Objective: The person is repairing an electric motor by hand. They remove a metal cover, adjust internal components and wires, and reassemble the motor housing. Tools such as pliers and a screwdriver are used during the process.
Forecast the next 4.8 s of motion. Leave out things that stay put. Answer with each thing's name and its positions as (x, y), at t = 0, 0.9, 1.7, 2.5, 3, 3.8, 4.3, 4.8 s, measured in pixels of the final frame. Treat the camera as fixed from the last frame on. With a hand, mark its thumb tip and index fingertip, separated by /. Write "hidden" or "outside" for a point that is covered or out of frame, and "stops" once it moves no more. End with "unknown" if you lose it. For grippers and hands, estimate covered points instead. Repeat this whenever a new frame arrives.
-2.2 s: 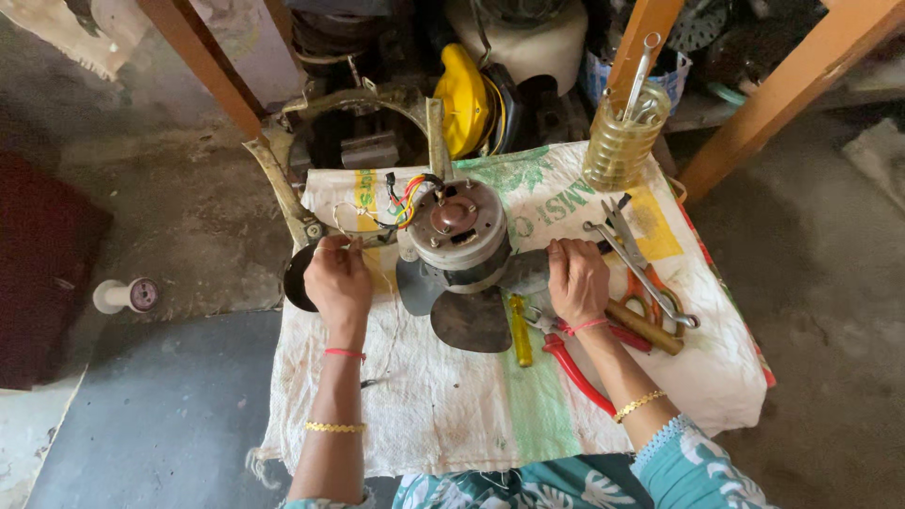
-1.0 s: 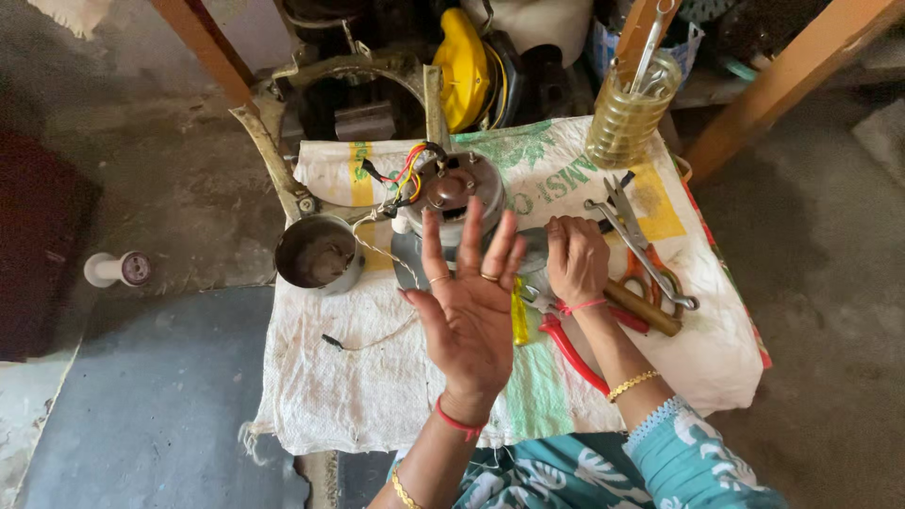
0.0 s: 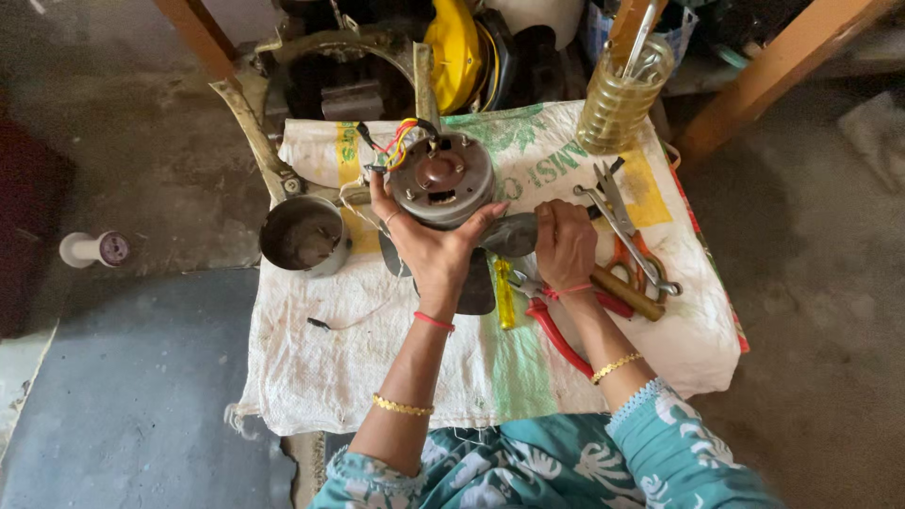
hammer with wooden handle: (617, 287) (618, 285) (653, 232) (604, 216) (602, 214) (609, 223) stops
silver ring wrench: (625, 239) (623, 241) (606, 261) (611, 276) (651, 301) (608, 309) stops
yellow-handled screwdriver: (503, 291) (503, 291) (503, 291) (503, 291) (503, 291) (504, 294) (596, 272) (599, 267)
yellow and black screwdriver: (595, 212) (595, 212) (595, 212) (563, 261) (570, 260) (581, 258) stops
left hand: (499, 209)/(379, 173) (499, 209)/(398, 174) (465, 183)/(394, 150) (485, 196)/(417, 157) (481, 203)/(417, 151) (445, 199)/(394, 146) (482, 213)/(421, 153) (489, 217)/(422, 154)
right hand: (546, 207)/(542, 216) (561, 265)/(553, 240) (604, 211)/(604, 191) (569, 262)/(558, 251) (598, 222)/(595, 206) (480, 316)/(508, 297) (610, 274)/(616, 250) (531, 269)/(548, 252)

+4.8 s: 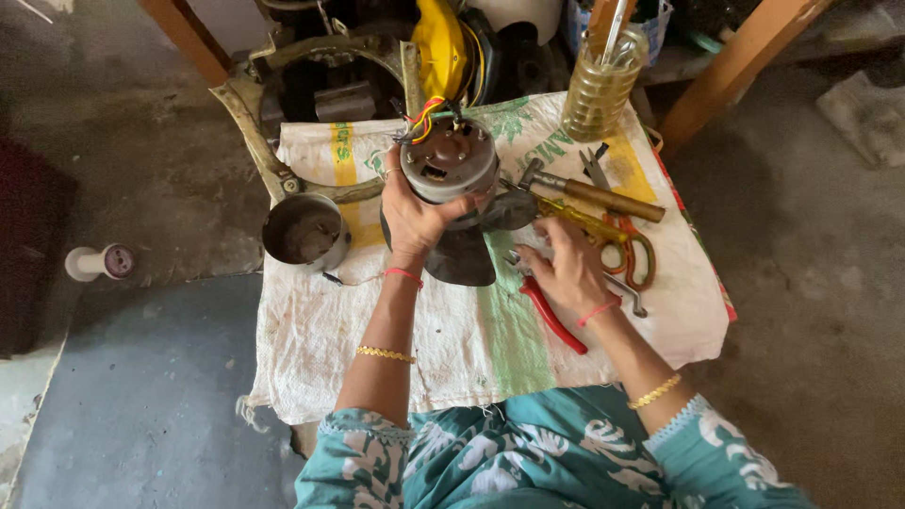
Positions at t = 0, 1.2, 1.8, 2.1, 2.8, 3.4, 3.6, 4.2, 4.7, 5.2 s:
electric motor with fan blades and wires: (451, 170) (451, 176) (451, 181) (457, 184) (476, 194) (466, 215) (460, 219) (480, 233) (507, 255) (515, 252)
silver ring wrench: (605, 274) (591, 256) hidden hidden hidden (617, 285) stops
red-handled pliers: (547, 288) (576, 278) (577, 269) stops
left hand: (480, 196)/(413, 140) (463, 239)/(402, 213) (333, 197)/(347, 191) (328, 193)/(361, 193) (410, 199)/(416, 198) (399, 189)/(385, 195) (394, 180)/(374, 194) (424, 201)/(412, 216) (466, 240)/(458, 224) (494, 235)/(466, 220)
right hand: (523, 248)/(539, 230) (546, 225)/(557, 208) (462, 139)/(449, 145) (466, 148)/(452, 142) (514, 166)/(494, 153) (536, 187)/(489, 147) (513, 187)/(476, 153) (546, 187)/(499, 171) (540, 213)/(543, 183) (434, 318)/(446, 297)

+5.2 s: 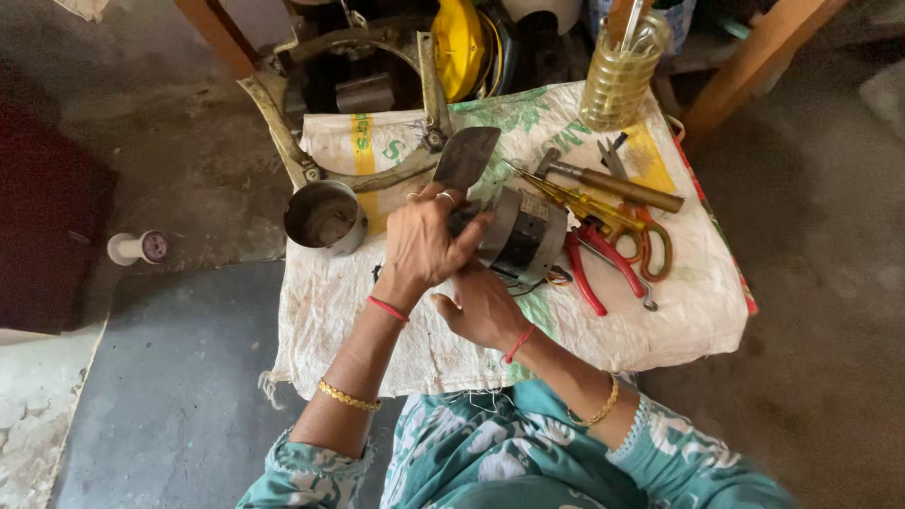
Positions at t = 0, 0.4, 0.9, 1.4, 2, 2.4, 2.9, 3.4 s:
electric motor with fan blades and wires: (512, 233) (501, 231) (499, 226) (500, 216) (491, 201) (478, 181) (476, 189) (480, 193)
left hand: (491, 216)/(465, 203) (480, 214)/(452, 185) (480, 216)/(452, 192) (479, 214)/(453, 195) (475, 193)/(440, 185) (459, 177)/(429, 171) (516, 216)/(516, 151) (503, 222)/(512, 158)
right hand: (436, 300)/(448, 280) (469, 329)/(476, 313) (598, 233)/(591, 222) (677, 180)/(675, 160) (507, 246)/(515, 169) (497, 220)/(491, 146) (522, 227)/(529, 161) (523, 237)/(531, 167)

